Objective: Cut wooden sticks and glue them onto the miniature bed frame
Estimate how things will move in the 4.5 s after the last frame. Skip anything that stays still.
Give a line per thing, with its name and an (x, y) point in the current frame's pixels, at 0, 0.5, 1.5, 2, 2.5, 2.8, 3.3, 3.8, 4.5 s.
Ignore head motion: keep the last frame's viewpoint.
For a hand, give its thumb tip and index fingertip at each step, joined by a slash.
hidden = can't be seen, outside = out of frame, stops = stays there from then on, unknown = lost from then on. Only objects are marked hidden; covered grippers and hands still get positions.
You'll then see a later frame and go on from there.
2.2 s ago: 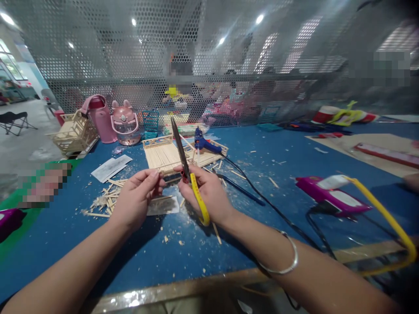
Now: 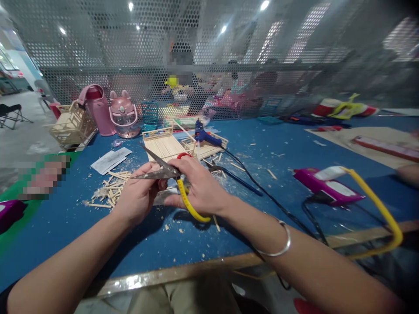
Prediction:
scissors with yellow and red handles: (178, 175) (179, 175) (179, 177) (187, 165) (242, 196) (237, 190) (237, 215) stops
short wooden stick piece: hidden hidden hidden (162, 166) (170, 170) (167, 168) (162, 164) (160, 161) (159, 161)
left hand: (167, 167)/(162, 181) (168, 168)/(163, 180) (167, 171)/(160, 177) (166, 167)/(164, 169) (172, 170)/(171, 180) (176, 185)/(176, 196) (162, 164)/(161, 177) (161, 164)/(163, 164) (162, 166)/(162, 166)
right hand: (162, 206)/(165, 166) (164, 207)/(163, 167) (167, 196)/(166, 170) (168, 177)/(171, 164) (250, 211)/(244, 197) (238, 195)/(239, 192) (166, 166)/(164, 169) (164, 164)/(166, 167) (164, 163)/(165, 167)

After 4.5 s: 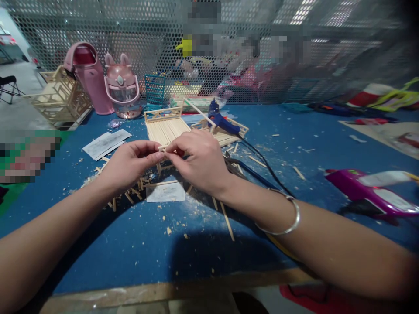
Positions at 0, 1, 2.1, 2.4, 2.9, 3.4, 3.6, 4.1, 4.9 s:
short wooden stick piece: (163, 149) (162, 149) (165, 148) (165, 149) (163, 149) (163, 149) (164, 149) (163, 148) (205, 172)
left hand: (167, 155)/(166, 156) (167, 154)/(166, 154) (167, 152)/(167, 153) (167, 152)/(164, 153) (165, 154)/(167, 153) (165, 151)/(163, 153) (168, 155)/(166, 153) (166, 155)/(167, 153) (209, 173)/(203, 183)
right hand: (169, 151)/(169, 157) (169, 151)/(166, 152) (179, 152)/(172, 151) (173, 152)/(169, 151) (169, 151)/(164, 151) (169, 151)/(167, 154) (170, 151)/(169, 155) (168, 150)/(167, 152) (211, 175)/(206, 176)

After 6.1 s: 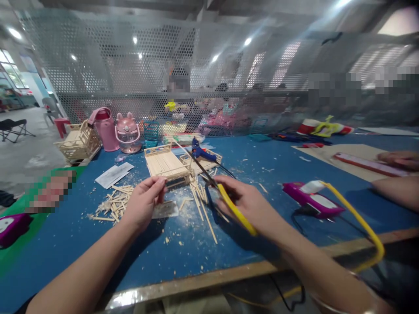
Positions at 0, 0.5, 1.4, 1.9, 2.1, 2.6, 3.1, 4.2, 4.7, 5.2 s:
scissors with yellow and red handles: (218, 185) (188, 186) (185, 190) (186, 191) (186, 191) (187, 194) stops
short wooden stick piece: (164, 179) (166, 177) (171, 192) (169, 191) (170, 192) (170, 192) (173, 187) hidden hidden hidden
left hand: (169, 178)/(167, 182) (167, 179)/(169, 181) (175, 186)/(173, 186) (173, 186)/(172, 188) (174, 185)/(174, 187) (173, 187)/(176, 188) (178, 187)/(180, 188) (173, 186)/(170, 193) (173, 185)/(172, 186) (174, 186)/(172, 186)
right hand: (216, 196)/(209, 178) (174, 205)/(178, 180) (171, 214)/(174, 181) (171, 217)/(173, 182) (171, 217)/(173, 182) (173, 215)/(172, 186) (174, 211)/(174, 186) (173, 220)/(173, 185) (171, 224)/(172, 184) (170, 235)/(173, 184)

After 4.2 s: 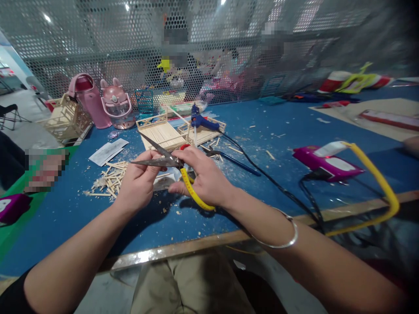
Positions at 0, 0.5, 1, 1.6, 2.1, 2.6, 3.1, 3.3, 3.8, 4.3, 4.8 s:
scissors with yellow and red handles: (181, 166) (180, 165) (180, 166) (181, 167) (181, 168) (181, 166) (239, 179) (229, 163) (217, 158) stops
short wooden stick piece: hidden hidden hidden hidden hidden (162, 155) (160, 150) (159, 149) (158, 145) (152, 145) (153, 148)
left hand: (165, 157)/(164, 166) (165, 156)/(165, 158) (167, 157)/(165, 158) (164, 159)/(167, 159) (164, 160)/(169, 159) (164, 154)/(168, 159) (156, 155)/(158, 169) (165, 157)/(168, 170) (158, 145)/(156, 161) (149, 140)/(151, 155) (152, 147)/(153, 154)
right hand: (167, 193)/(167, 157) (165, 197)/(166, 156) (165, 208)/(166, 155) (164, 206)/(167, 159) (164, 203)/(168, 160) (163, 188)/(169, 160) (242, 191)/(238, 178) (237, 177)/(233, 169) (160, 149)/(160, 153) (154, 145)/(155, 149) (157, 150)/(153, 153)

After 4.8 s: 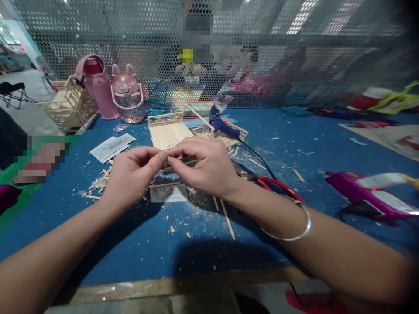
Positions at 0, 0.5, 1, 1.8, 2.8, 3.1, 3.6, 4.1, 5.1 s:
short wooden stick piece: (168, 154) (164, 154) (166, 152) (167, 150) (167, 149) (167, 149) (168, 153) (165, 145) hidden
miniature wooden bed frame: (170, 136) (170, 136) (170, 136) (170, 136) (170, 136) (170, 136) (173, 135) (174, 140) (180, 147)
left hand: (166, 152)/(167, 161) (166, 159)/(159, 137) (168, 153)/(160, 140) (169, 151)/(162, 146) (168, 154)/(161, 140) (168, 152)/(160, 143) (168, 159)/(163, 140) (166, 147)/(152, 129) (169, 175)/(163, 158)
right hand: (172, 157)/(167, 159) (169, 153)/(169, 158) (171, 154)/(169, 158) (169, 156)/(167, 149) (171, 153)/(167, 151) (171, 152)/(167, 150) (177, 153)/(169, 145) (182, 142)/(173, 135) (213, 127)/(199, 131)

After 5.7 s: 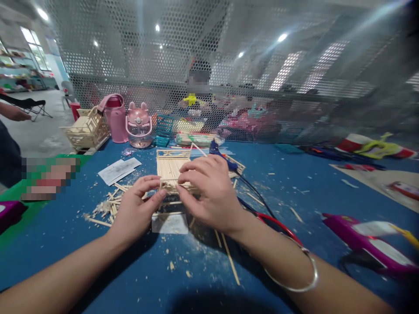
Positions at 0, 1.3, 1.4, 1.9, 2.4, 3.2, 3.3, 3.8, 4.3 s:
short wooden stick piece: hidden (164, 187) (165, 188) (166, 188) (167, 184) (156, 177) (157, 181) (164, 189) (163, 189)
left hand: (165, 189)/(169, 185) (167, 192)/(169, 187) (167, 193)/(169, 188) (166, 191)/(165, 185) (163, 190)/(171, 187) (154, 180)/(154, 178) (158, 181)/(154, 177) (165, 189)/(154, 187) (158, 186)/(155, 172)
right hand: (180, 184)/(179, 185) (171, 189)/(167, 185) (171, 189)/(167, 184) (174, 187)/(165, 171) (172, 185)/(159, 167) (177, 172)/(166, 164) (171, 180)/(166, 177) (167, 192)/(164, 193) (169, 188)/(170, 193)

